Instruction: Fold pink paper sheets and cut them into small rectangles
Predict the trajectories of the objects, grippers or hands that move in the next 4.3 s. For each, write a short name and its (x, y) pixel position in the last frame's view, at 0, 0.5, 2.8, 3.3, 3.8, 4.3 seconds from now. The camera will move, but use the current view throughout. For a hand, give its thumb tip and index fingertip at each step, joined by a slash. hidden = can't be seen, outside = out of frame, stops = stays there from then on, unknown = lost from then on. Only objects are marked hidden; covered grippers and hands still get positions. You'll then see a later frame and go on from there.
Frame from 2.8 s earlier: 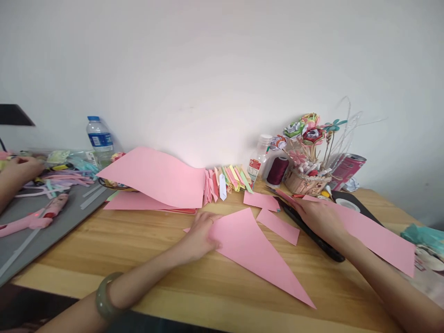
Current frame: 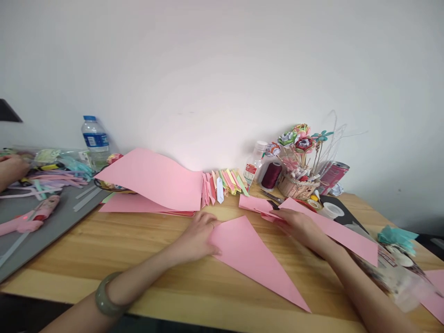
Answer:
folded pink paper sheet: (250, 254) (251, 251) (242, 250) (242, 250) (242, 250) (248, 249)
black utility knife: (277, 208) (277, 208) (277, 208) (277, 208) (291, 219) (304, 235)
right hand: (278, 217)/(269, 213) (267, 207)/(259, 196) unknown

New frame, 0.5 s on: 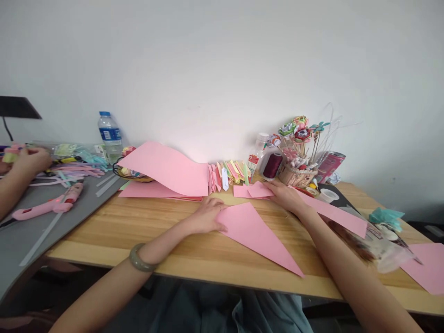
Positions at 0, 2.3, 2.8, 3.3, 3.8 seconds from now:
black utility knife: (280, 193) (280, 193) (280, 193) (290, 201) (301, 215)

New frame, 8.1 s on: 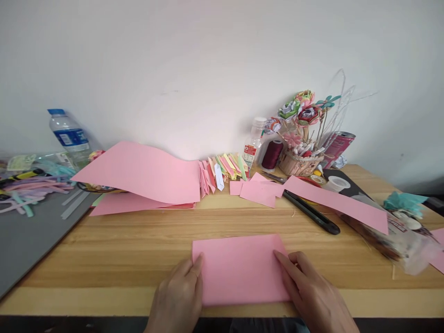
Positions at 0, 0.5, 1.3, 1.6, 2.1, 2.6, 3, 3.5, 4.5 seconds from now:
folded pink paper sheet: (241, 270) (241, 270) (239, 264) (240, 263) (241, 263) (242, 264) (238, 262) (241, 261) (244, 258)
left hand: (193, 272)/(203, 255) (193, 272)/(203, 255) (193, 262)/(201, 250) (191, 261)/(202, 250) (191, 260)/(201, 247) (192, 260)/(201, 247) (192, 255)/(199, 246) (207, 268)/(224, 254) (211, 267)/(220, 246)
right hand: (285, 270)/(274, 254) (286, 268)/(274, 253) (281, 264)/(273, 248) (282, 265)/(273, 248) (281, 267)/(271, 248) (281, 265)/(271, 249) (286, 267)/(277, 248) (286, 263)/(276, 245) (311, 316)/(297, 278)

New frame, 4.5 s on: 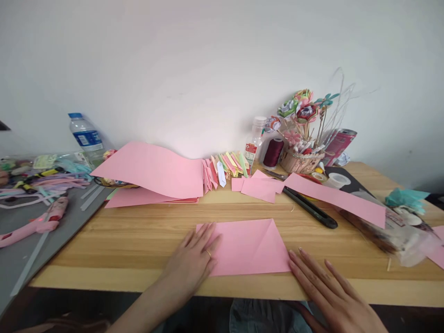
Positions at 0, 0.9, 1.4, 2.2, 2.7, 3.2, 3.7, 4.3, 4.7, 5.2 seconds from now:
folded pink paper sheet: (244, 247) (230, 228) (231, 230) (234, 227) (241, 232) (250, 241) (263, 252) (254, 251) (251, 250) (248, 258)
left hand: (213, 254)/(222, 237) (245, 282)/(246, 257) (198, 261)/(206, 242) (243, 282)/(243, 248) (201, 255)/(205, 237) (210, 242)/(211, 215) (238, 245)/(247, 217) (232, 257)/(238, 261) (203, 246)/(209, 268) (202, 245)/(215, 255)
right hand: (305, 301)/(292, 265) (274, 287)/(262, 258) (272, 286)/(261, 257) (243, 298)/(239, 253) (269, 295)/(267, 258) (282, 270)/(300, 232) (300, 276)/(324, 255) (279, 298)/(265, 277) (275, 290)/(272, 261) (303, 299)/(292, 277)

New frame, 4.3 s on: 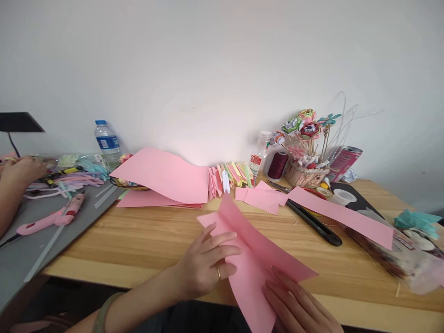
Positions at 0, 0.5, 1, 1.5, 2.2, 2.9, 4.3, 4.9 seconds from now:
folded pink paper sheet: (253, 259) (251, 258) (247, 267) (246, 263) (249, 271) (249, 248) (257, 249) (253, 260)
left hand: (232, 262)/(237, 267) (204, 251)/(208, 272) (203, 250)/(215, 261) (202, 256)/(220, 262) (213, 260)/(223, 262) (212, 249)/(209, 238) (249, 310)/(248, 265) (226, 254)/(228, 239)
right hand: (277, 310)/(263, 287) (273, 302)/(271, 272) (302, 314)/(291, 290) (295, 299)/(283, 273) unknown

